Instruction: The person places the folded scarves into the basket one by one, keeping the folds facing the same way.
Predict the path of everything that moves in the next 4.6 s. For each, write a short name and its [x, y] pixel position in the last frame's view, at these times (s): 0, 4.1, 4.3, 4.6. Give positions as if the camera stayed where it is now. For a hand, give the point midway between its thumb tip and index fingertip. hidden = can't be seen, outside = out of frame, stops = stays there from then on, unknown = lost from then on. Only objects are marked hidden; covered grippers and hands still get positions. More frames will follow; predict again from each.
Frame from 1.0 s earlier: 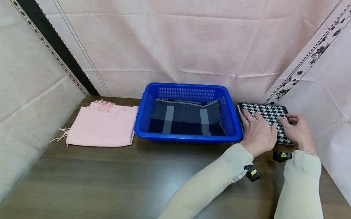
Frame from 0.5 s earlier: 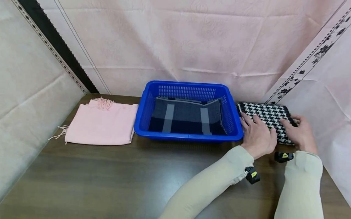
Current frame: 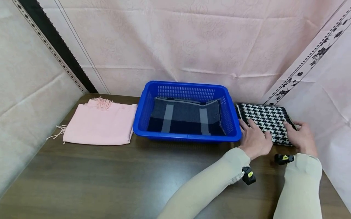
black and white houndstooth scarf: [267, 123] [278, 122] [280, 122] [284, 121]
right hand: [291, 122] [303, 129] [307, 129] [306, 129]

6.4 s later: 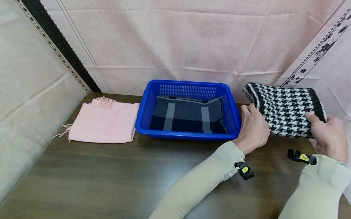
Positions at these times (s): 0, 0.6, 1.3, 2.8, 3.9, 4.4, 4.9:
black and white houndstooth scarf: [286, 111] [283, 109] [278, 108] [272, 104] [268, 103] [264, 103] [262, 102]
left hand: [260, 115] [254, 110] [248, 107] [242, 105] [237, 104] [233, 103] [231, 102]
right hand: [308, 117] [303, 115] [299, 113] [295, 109] [290, 107] [287, 106] [284, 105]

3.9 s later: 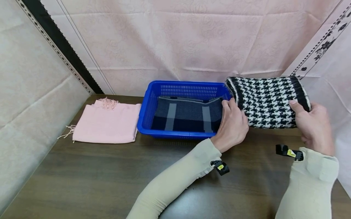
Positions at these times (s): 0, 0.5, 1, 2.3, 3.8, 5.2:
black and white houndstooth scarf: [268, 102] [264, 102] [262, 101] [254, 101] [247, 99] [236, 98]
left hand: [237, 103] [233, 102] [231, 101] [224, 102] [215, 100] [205, 99]
right hand: [290, 105] [287, 104] [284, 103] [276, 101] [270, 98] [260, 96]

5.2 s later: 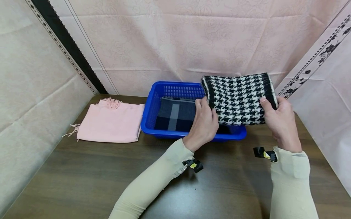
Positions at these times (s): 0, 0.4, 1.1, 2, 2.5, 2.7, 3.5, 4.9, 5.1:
black and white houndstooth scarf: [240, 100] [236, 100] [227, 100] [217, 101] [211, 102] [208, 102] [202, 102] [197, 108] [196, 109]
left hand: [209, 100] [205, 101] [198, 101] [189, 102] [184, 102] [182, 102] [178, 102] [173, 105] [173, 106]
right hand: [263, 98] [259, 98] [251, 98] [240, 100] [233, 101] [230, 102] [222, 101] [214, 107] [214, 108]

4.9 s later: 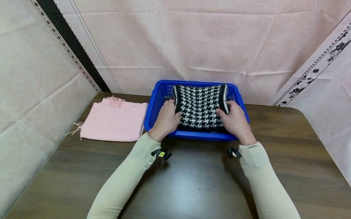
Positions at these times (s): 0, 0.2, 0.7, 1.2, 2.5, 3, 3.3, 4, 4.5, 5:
left hand: [177, 104] [176, 106] [176, 107] [175, 110] [178, 114] [177, 117] [176, 120] [177, 119] [178, 115] [178, 109]
right hand: [218, 106] [218, 107] [217, 108] [217, 111] [214, 114] [215, 118] [216, 119] [216, 119] [214, 114] [210, 110]

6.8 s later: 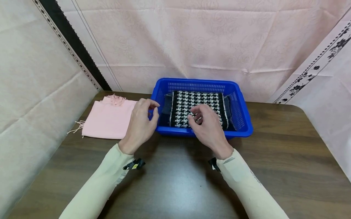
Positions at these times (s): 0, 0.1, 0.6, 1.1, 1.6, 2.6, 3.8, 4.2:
left hand: [156, 107] [156, 107] [150, 107] [144, 108] [141, 109] [132, 109] [118, 109] [115, 108]
right hand: [187, 114] [186, 115] [177, 115] [172, 115] [162, 116] [149, 116] [131, 118] [125, 119]

